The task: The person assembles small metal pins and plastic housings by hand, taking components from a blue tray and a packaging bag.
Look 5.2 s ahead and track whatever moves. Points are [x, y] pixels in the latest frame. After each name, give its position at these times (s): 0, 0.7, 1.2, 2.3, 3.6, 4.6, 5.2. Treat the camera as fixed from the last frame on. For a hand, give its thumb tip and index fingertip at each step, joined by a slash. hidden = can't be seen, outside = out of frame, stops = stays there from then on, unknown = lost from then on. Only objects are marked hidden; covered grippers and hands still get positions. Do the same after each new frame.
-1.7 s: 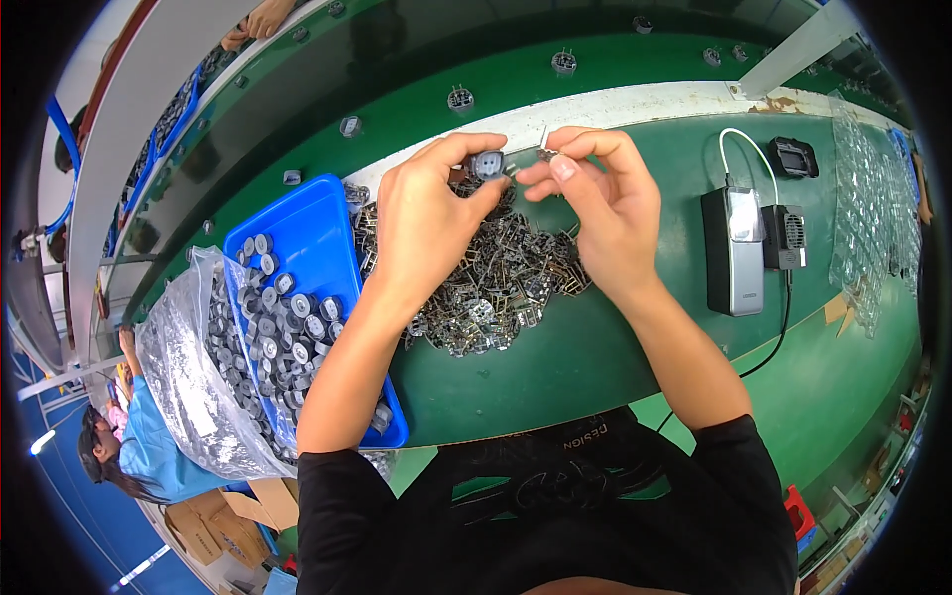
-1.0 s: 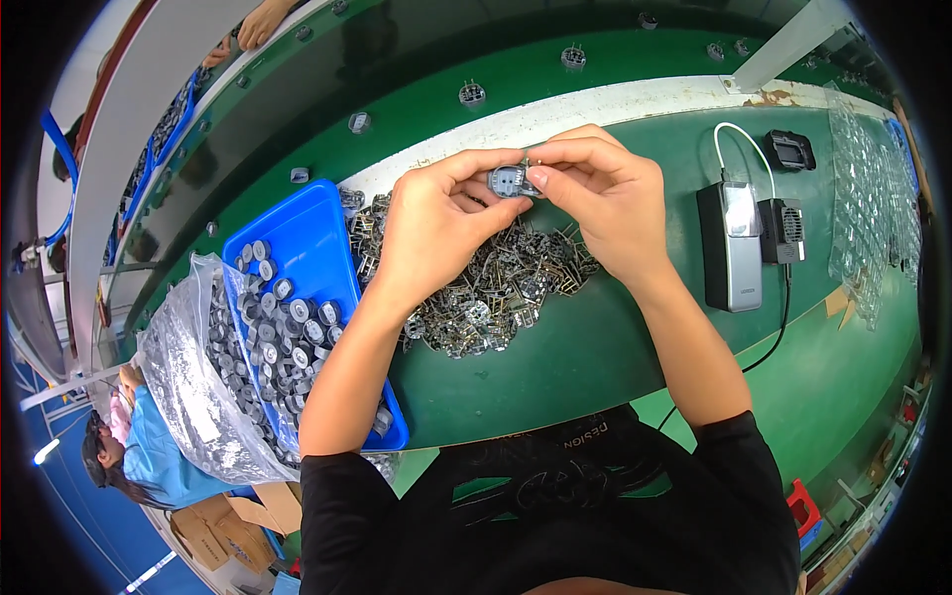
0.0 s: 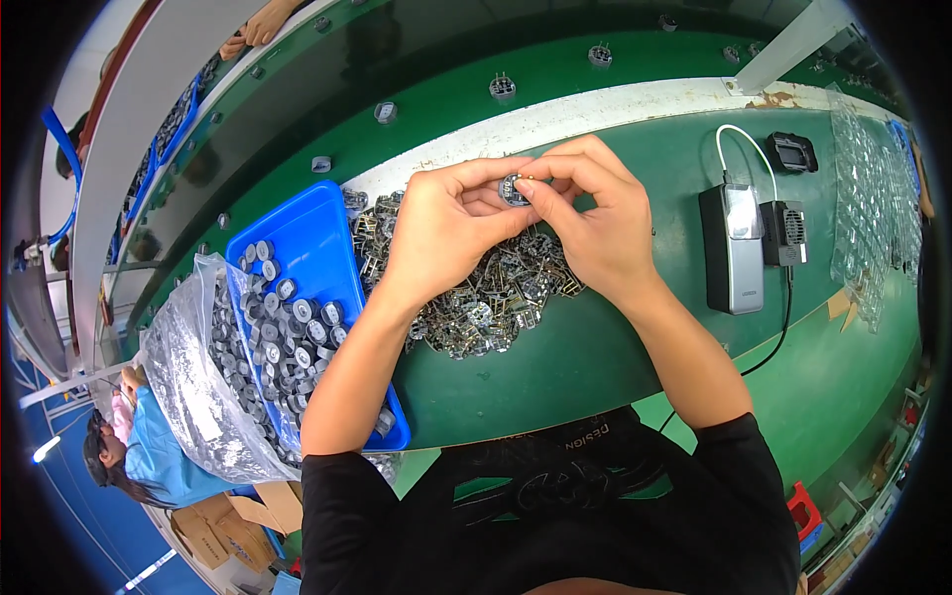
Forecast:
gray round plastic housing: [513, 190] [470, 79] [595, 52] stops
metal pin plate: [516, 187] [470, 75] [595, 47] stops
gray round plastic housing: [385, 112] [406, 98] [414, 92] [525, 192] [546, 79] stops
metal pin plate: hidden [565, 174] [525, 167] [527, 189] [546, 74] stops
gray round plastic housing: [321, 164] [321, 164] [321, 164] [321, 164] [405, 120] [528, 188] [526, 164]
metal pin plate: hidden hidden hidden hidden [542, 171] [576, 192] [553, 167]
left hand: [524, 213]/[530, 172] [441, 75]/[440, 68] [418, 110]/[411, 84] [511, 210]/[531, 158] [397, 125]/[405, 107] [515, 212]/[517, 166] [483, 172]/[493, 136]
right hand: [530, 185]/[526, 170] [574, 176]/[551, 167] [546, 173]/[546, 163] [535, 184]/[539, 178] [545, 176]/[538, 162] [535, 181]/[522, 165] [583, 147]/[574, 128]

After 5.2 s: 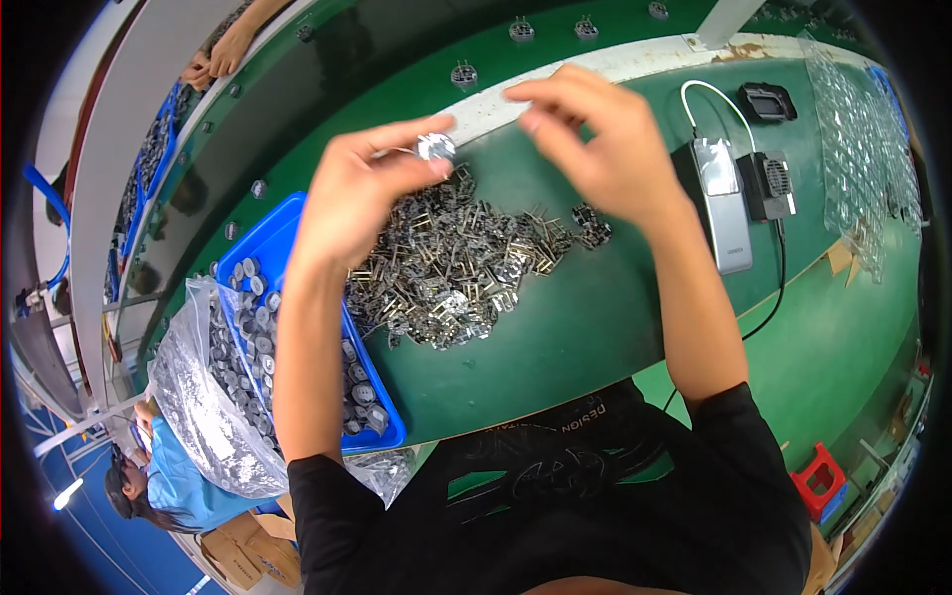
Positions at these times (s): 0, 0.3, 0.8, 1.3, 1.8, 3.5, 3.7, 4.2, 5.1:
gray round plastic housing: [434, 147] [385, 118] [345, 116] stops
metal pin plate: [434, 144] [388, 114] [343, 111] stops
gray round plastic housing: [259, 189] [259, 189] [259, 189] [288, 153] [399, 186] [440, 195] [447, 199] [455, 196] [445, 182]
metal pin plate: hidden hidden [594, 175] [544, 174] [458, 177] [451, 194] [454, 195] [467, 193] [449, 180]
left hand: [440, 164]/[447, 127] [377, 118]/[382, 105] [308, 138]/[300, 121] [318, 155]/[307, 139] [451, 211]/[448, 153] [466, 210]/[468, 173] [456, 202]/[461, 169] [474, 219]/[474, 170] [443, 189]/[445, 159]
right hand: [534, 123]/[522, 105] [576, 164]/[567, 156] [615, 180]/[600, 159] [515, 163]/[510, 150] [482, 166]/[471, 150] [475, 189]/[460, 174] [482, 182]/[464, 165] [488, 184]/[481, 171] [500, 166]/[475, 153]

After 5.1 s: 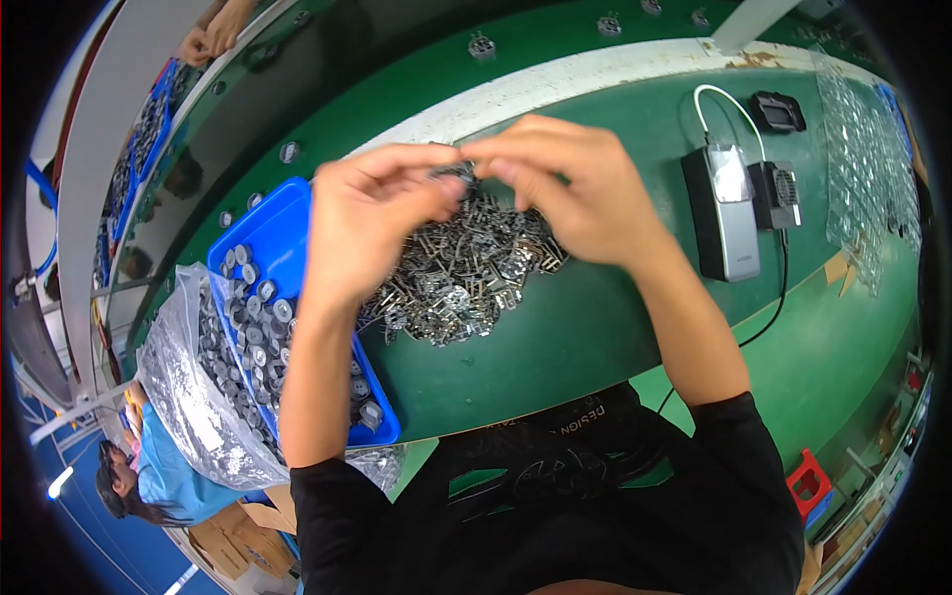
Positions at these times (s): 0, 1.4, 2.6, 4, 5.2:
gray round plastic housing: [451, 178] [565, 9] stops
metal pin plate: [454, 176] [565, 4] stops
gray round plastic housing: [290, 152] [393, 141] [446, 177] [470, 191] [402, 70]
metal pin plate: hidden [546, 149] [496, 167] [483, 188] [402, 65]
gray round plastic housing: [254, 199] [254, 199] [254, 199] [254, 199] [337, 128]
left hand: [446, 183]/[448, 152] [410, 159]/[410, 115] [497, 190]/[493, 134] [489, 207]/[495, 171] [346, 143]/[337, 115]
right hand: [506, 163]/[482, 148] [562, 159]/[544, 132] [525, 175]/[499, 117] [511, 177]/[489, 158] [571, 171]/[561, 168]

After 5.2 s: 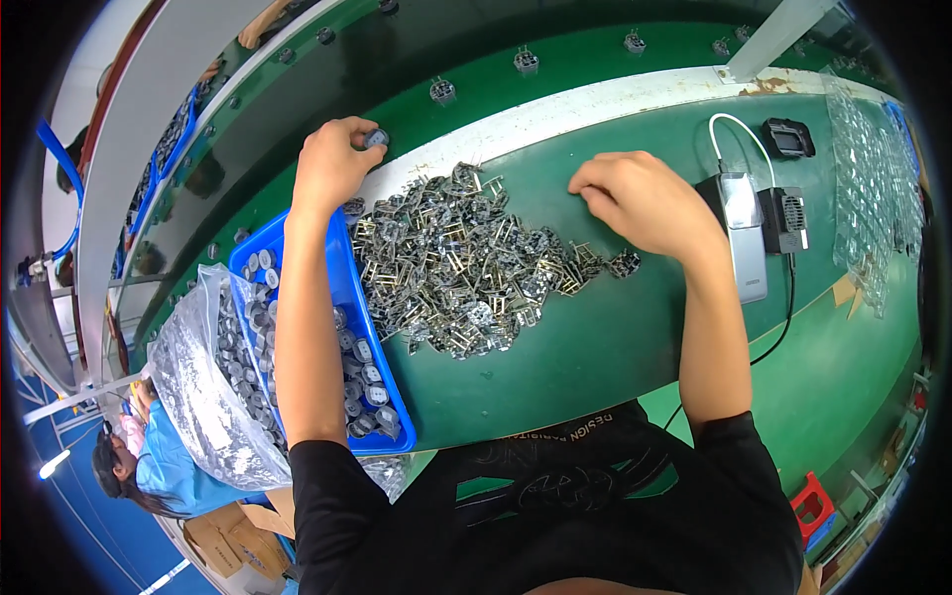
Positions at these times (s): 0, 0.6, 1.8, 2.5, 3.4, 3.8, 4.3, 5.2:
gray round plastic housing: [376, 140] [507, 197] [432, 113] [497, 86] stops
metal pin plate: hidden [535, 185] [435, 110] [497, 82] stops
gray round plastic housing: [271, 206] [271, 206] hidden [372, 134] [446, 154] [486, 199] [497, 201] [427, 123]
metal pin plate: hidden hidden hidden [565, 159] [514, 185] [508, 192] [506, 200] [432, 120]
left hand: [381, 155]/[373, 127] [510, 221]/[515, 178] [422, 109]/[421, 98] [380, 143]/[377, 119] [470, 160]/[488, 131] [519, 224]/[517, 179] [522, 232]/[516, 188] [409, 124]/[403, 113]
right hand: [594, 194]/[585, 191] [550, 184]/[545, 171] [585, 242]/[572, 233] [577, 179]/[544, 154] [539, 212]/[511, 195] [540, 193]/[536, 171] [535, 199]/[533, 190] [609, 258]/[597, 244]

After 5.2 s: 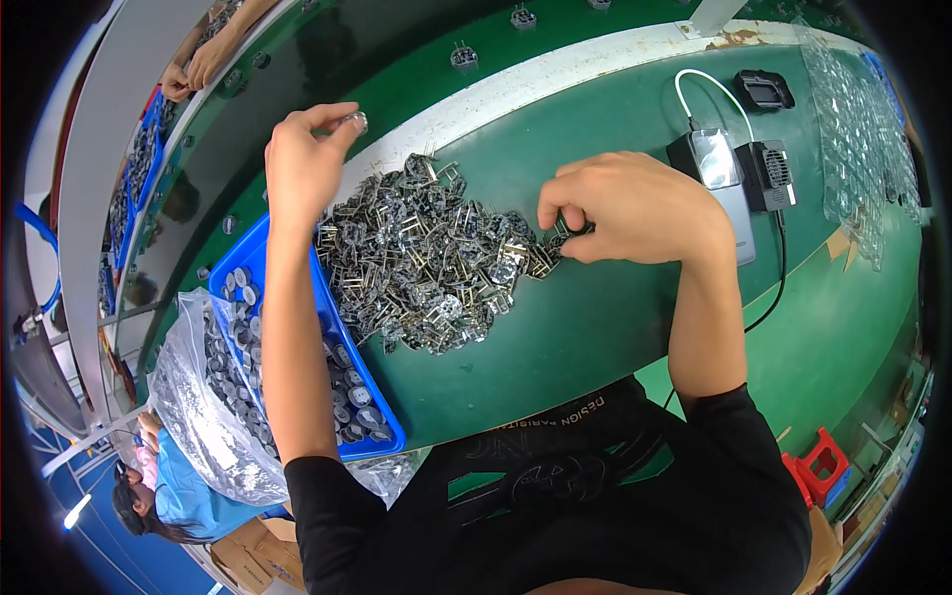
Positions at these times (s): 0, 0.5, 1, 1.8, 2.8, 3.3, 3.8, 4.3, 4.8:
gray round plastic housing: hidden hidden hidden [294, 141] [452, 182] [463, 182] [456, 184] [448, 178] [358, 111]
metal pin plate: [567, 228] [548, 207] [521, 171] hidden [462, 179] [471, 177] [464, 185] [451, 175] [359, 110]
left hand: [357, 123]/[351, 112] [299, 114]/[300, 116] [298, 166]/[292, 161] [304, 142]/[306, 115] [473, 210]/[473, 155] [475, 218]/[477, 161] [477, 210]/[483, 153] [477, 202]/[479, 151] [355, 109]/[351, 104]
right hand: [580, 234]/[565, 220] [572, 200]/[568, 198] [529, 165]/[543, 157] [538, 143]/[522, 135] [505, 175]/[478, 157] [509, 178]/[480, 161] [508, 188]/[480, 173] [494, 188]/[471, 171] [608, 227]/[591, 209]

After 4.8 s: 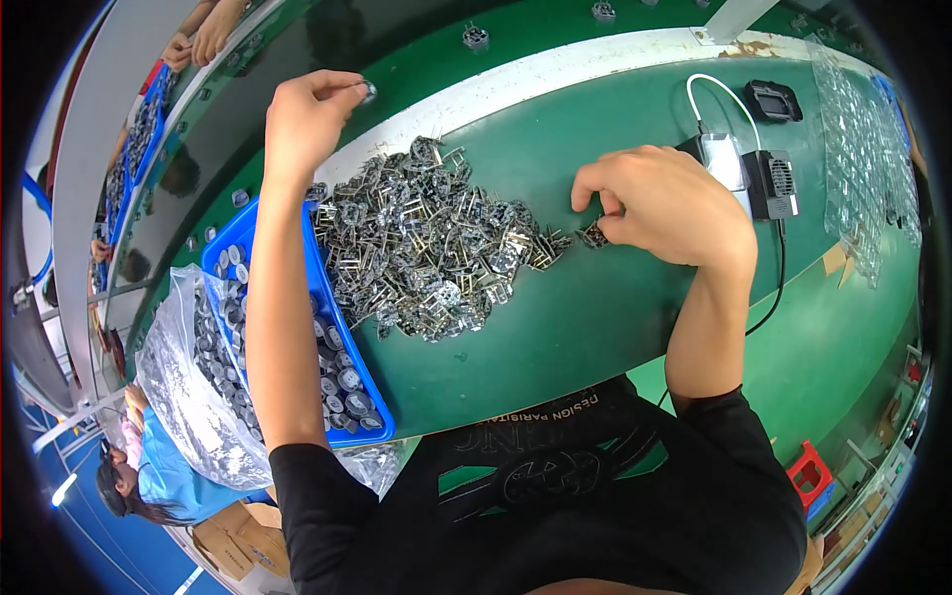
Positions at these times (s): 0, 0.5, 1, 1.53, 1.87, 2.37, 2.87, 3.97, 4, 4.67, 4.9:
gray round plastic housing: [200, 239] [200, 239] [341, 110] [464, 172] [473, 171] [364, 90] [373, 82] stops
metal pin plate: [593, 235] [569, 186] [482, 163] [480, 173] [477, 173] [370, 88] [373, 77] stops
gray round plastic housing: [240, 196] [240, 196] [240, 196] [240, 196] [240, 196] hidden hidden [469, 177] [470, 180] [477, 184] [481, 191]
metal pin plate: hidden hidden hidden hidden hidden [587, 230] [581, 243] [480, 178] stops
left hand: [360, 92]/[357, 86] [289, 109]/[290, 90] [343, 131]/[339, 99] [465, 204]/[475, 153] [476, 206]/[486, 154] [348, 94]/[342, 86] [287, 113]/[282, 107] [469, 203]/[472, 149] [471, 205]/[475, 152] [471, 212]/[475, 156] [471, 218]/[476, 166]
right hand: [611, 223]/[594, 204] [586, 179]/[587, 181] [502, 167]/[517, 161] [494, 170]/[505, 161] [493, 174]/[501, 167] [601, 232]/[582, 200] [593, 230]/[587, 227] [494, 175]/[493, 160] [493, 174]/[493, 160] [497, 172]/[500, 163] [500, 168]/[504, 155]

